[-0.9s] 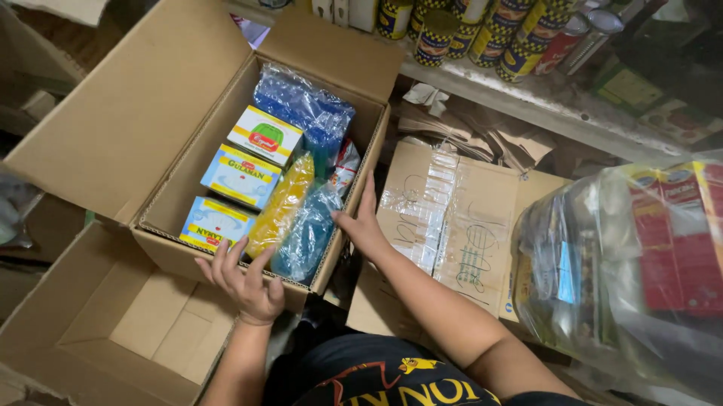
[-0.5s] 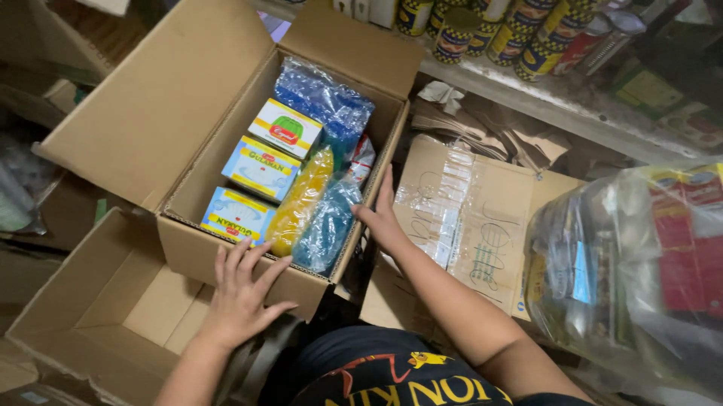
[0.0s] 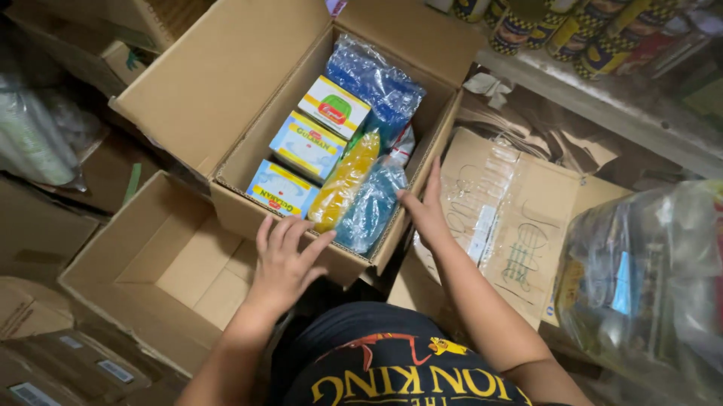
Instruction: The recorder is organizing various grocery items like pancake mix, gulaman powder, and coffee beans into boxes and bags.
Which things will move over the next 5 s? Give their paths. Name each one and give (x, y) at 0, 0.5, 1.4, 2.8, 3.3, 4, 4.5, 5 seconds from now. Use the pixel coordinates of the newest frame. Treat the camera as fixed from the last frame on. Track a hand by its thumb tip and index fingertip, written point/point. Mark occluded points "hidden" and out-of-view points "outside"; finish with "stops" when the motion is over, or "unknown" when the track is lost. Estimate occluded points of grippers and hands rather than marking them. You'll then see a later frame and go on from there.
pack of yellow straws: (345, 183) (345, 183) (340, 189) (177, 162) outside (117, 281) (142, 291) (167, 259)
left hand: (324, 270)/(332, 236) (323, 196)/(322, 167) (356, 174)/(338, 174) (90, 157)/(131, 198) outside (75, 286)/(108, 282) (127, 256)/(135, 266) (145, 273)/(128, 244)
right hand: (401, 196)/(439, 158) (397, 189)/(426, 152) (381, 201)/(377, 183) (367, 218)/(370, 183) (265, 320)/(233, 284) (213, 315)/(170, 273) (137, 304)/(143, 241) (218, 287)/(207, 272)

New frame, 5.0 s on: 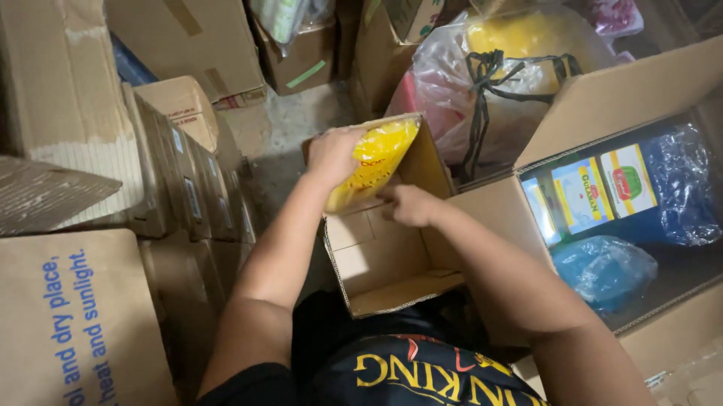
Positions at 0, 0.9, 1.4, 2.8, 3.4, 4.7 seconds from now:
pack of yellow straws: (373, 161) (367, 88) (392, 130) (355, 136) (360, 141) (441, 160)
left hand: (355, 160)/(364, 130) (304, 151)/(289, 117) (315, 147)/(314, 133) (310, 144)/(314, 139) (342, 146)/(323, 127) (596, 294)/(625, 258)
right hand: (385, 211)/(378, 192) (451, 111)/(512, 38) (423, 122)/(415, 77) (380, 130)/(374, 102) (389, 128)/(375, 88) (629, 202)/(685, 169)

